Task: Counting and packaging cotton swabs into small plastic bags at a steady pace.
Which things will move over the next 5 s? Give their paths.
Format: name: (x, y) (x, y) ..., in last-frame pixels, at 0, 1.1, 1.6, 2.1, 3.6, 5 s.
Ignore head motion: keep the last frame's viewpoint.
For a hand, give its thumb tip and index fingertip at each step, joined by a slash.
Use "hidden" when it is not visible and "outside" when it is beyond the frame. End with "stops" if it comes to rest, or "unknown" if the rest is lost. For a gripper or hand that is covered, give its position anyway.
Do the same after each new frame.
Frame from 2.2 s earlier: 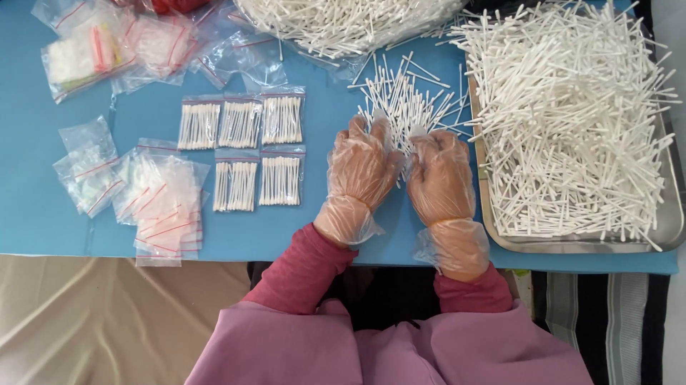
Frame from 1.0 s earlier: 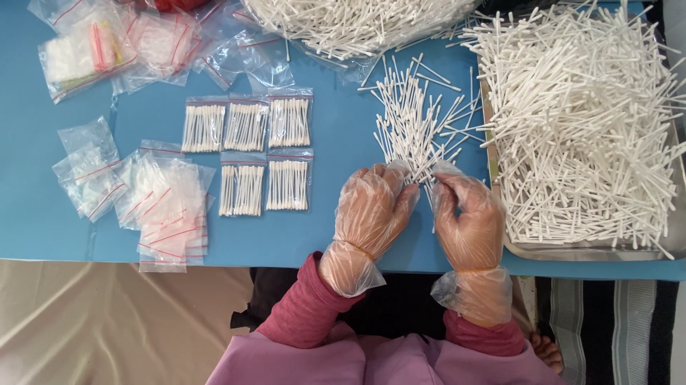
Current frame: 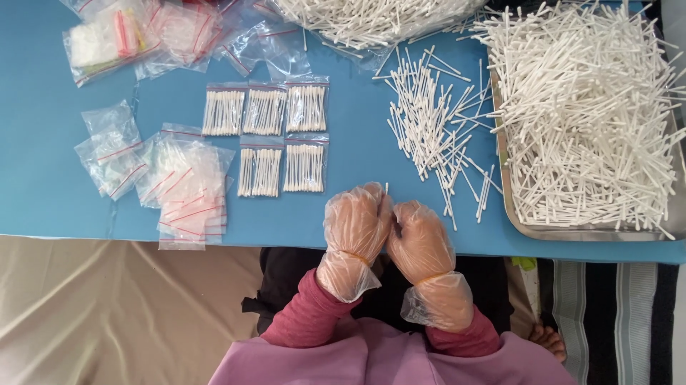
white cotton swab: hidden hidden (436, 165) (418, 196) (388, 205) (388, 205)
left hand: (387, 197)/(376, 207) (406, 151)/(403, 153) (439, 166)/(434, 146) (416, 196)/(417, 192) (395, 147)/(386, 145) (405, 192)/(402, 195)
right hand: (394, 224)/(401, 230) (423, 154)/(425, 148) (436, 175)/(437, 164) (443, 199)/(450, 196) (409, 152)/(414, 152) (427, 197)/(433, 191)

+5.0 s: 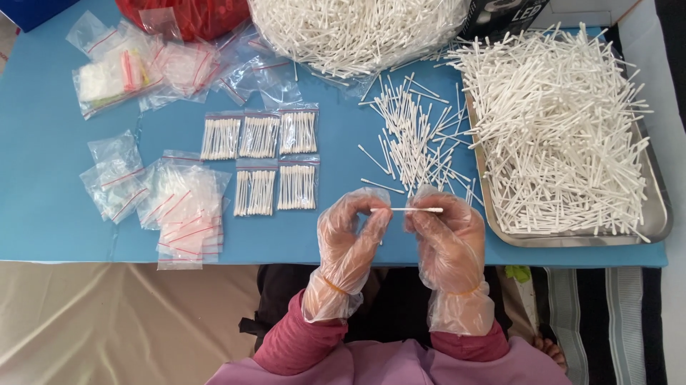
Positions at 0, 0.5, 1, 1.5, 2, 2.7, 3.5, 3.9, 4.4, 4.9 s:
white cotton swab: (406, 210) (392, 214) (380, 221) (380, 221) (380, 221) (380, 221) (380, 221) (380, 221) hidden hidden
white cotton swab: (383, 186) (383, 186) (383, 185) (382, 180) (409, 190) (391, 210) (383, 223) (383, 223) hidden hidden
left hand: (389, 207)/(386, 210) (376, 224)/(370, 216) (369, 189)/(370, 180) (369, 178)/(369, 179) (375, 199)/(373, 184) (368, 222)/(364, 210) (367, 151)/(372, 157) (365, 164)/(368, 167) (380, 153)/(378, 120) (386, 207)/(383, 192)
right hand: (411, 212)/(416, 206) (385, 215)/(390, 210) (398, 190)/(399, 184) (391, 182)/(390, 182) (402, 198)/(404, 196) (391, 219)/(392, 207) (385, 177)/(386, 168) (381, 174)/(381, 169) (402, 168)/(401, 162) (402, 203)/(406, 203)

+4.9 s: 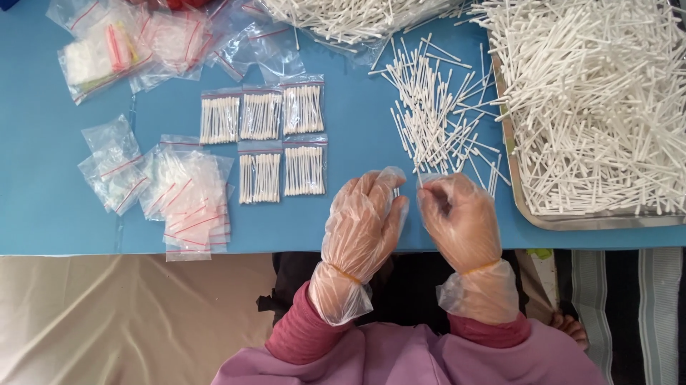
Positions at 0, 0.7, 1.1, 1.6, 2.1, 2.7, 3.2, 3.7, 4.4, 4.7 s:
white cotton swab: hidden hidden hidden hidden hidden (441, 156) (442, 182) (406, 200) hidden hidden
left hand: (404, 197)/(401, 179) (407, 166)/(400, 157) (394, 139)/(392, 121) (391, 135)/(389, 125) (404, 126)/(392, 122) (448, 158)/(443, 151) (439, 183)/(431, 179) (404, 204)/(401, 202) (410, 167)/(401, 173) (415, 170)/(405, 175)
right hand: (421, 189)/(425, 188) (426, 166)/(424, 159) (404, 148)/(412, 147) (402, 156)/(410, 156) (409, 152)/(415, 154) (433, 167)/(431, 172) (443, 188)/(445, 179) (406, 196)/(408, 188) (449, 171)/(447, 175) (453, 167)/(448, 166)

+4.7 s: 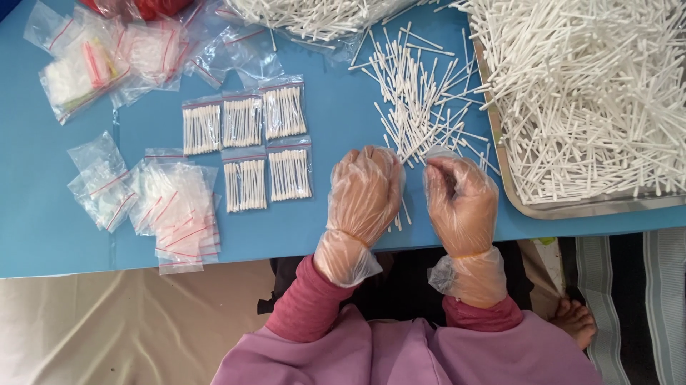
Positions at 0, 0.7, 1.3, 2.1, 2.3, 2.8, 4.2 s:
white cotton swab: hidden (439, 200) (395, 198) hidden hidden hidden hidden
white cotton swab: hidden hidden hidden hidden (397, 151) (370, 121) (388, 191)
left hand: (396, 166)/(387, 172) (417, 220)/(419, 205) (379, 220)/(372, 208) (386, 136)/(373, 140) (386, 141)/(372, 144) (369, 128)/(371, 134) (367, 206)/(355, 186)
right hand: (431, 161)/(427, 161) (427, 197)/(419, 204) (402, 199)/(405, 203) (405, 156)/(400, 148) (406, 153)/(400, 146) (397, 150)/(399, 132) (395, 197)/(394, 196)

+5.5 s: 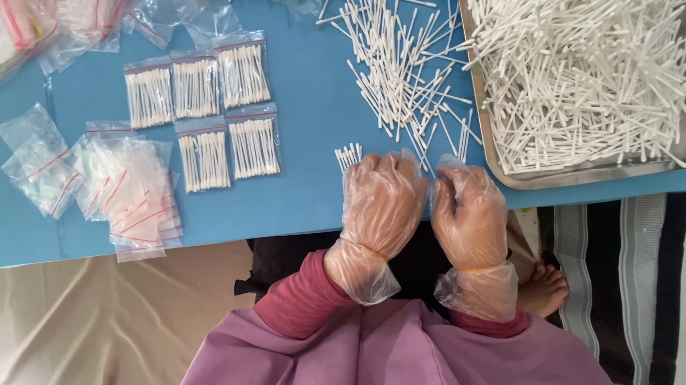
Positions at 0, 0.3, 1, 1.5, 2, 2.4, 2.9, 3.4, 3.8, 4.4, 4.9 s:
white cotton swab: hidden hidden hidden hidden hidden (469, 118) (403, 197) (365, 224) (357, 222) (361, 168) (370, 167)
left hand: (421, 177)/(406, 176) (415, 171)/(407, 177) (408, 167)/(401, 175) (415, 157)/(409, 160) (422, 161)/(411, 166) (414, 160)/(402, 152) (407, 205)/(392, 169) (356, 220)/(344, 222) (353, 235)/(351, 237) (338, 192)/(329, 178) (414, 180)/(400, 179)
right hand: (440, 176)/(439, 171) (432, 175)/(433, 172) (440, 171)/(454, 149) (438, 159)/(445, 147) (446, 153)/(450, 161) (460, 147)/(463, 152) (404, 209)/(413, 214) (394, 218)/(389, 211) (362, 222)/(358, 214) (362, 170)/(367, 164) (440, 167)/(437, 155)

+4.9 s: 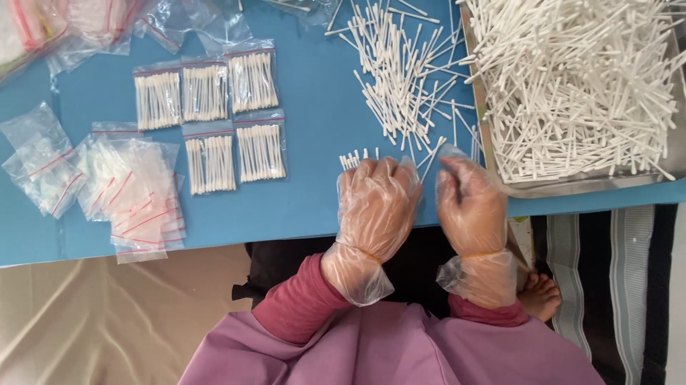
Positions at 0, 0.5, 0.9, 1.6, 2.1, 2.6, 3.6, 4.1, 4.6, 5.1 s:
white cotton swab: hidden hidden hidden hidden hidden (419, 144) (409, 214) (381, 168) (373, 171) (373, 171)
left hand: (416, 182)/(403, 181) (412, 166)/(400, 173) (387, 147)/(373, 151) (368, 121)/(360, 120) (372, 129)/(368, 125) (378, 117)/(376, 115) (389, 223)/(380, 217) (349, 188)/(341, 174) (364, 164)/(360, 156) (372, 106)/(364, 111)
right hand: (441, 169)/(439, 158) (434, 166)/(434, 161) (441, 147)/(435, 144) (390, 118)/(403, 110) (407, 114)/(412, 118) (421, 135)/(419, 142) (394, 207)/(398, 207) (380, 170)/(389, 167) (408, 151)/(409, 150) (394, 131)/(396, 132)

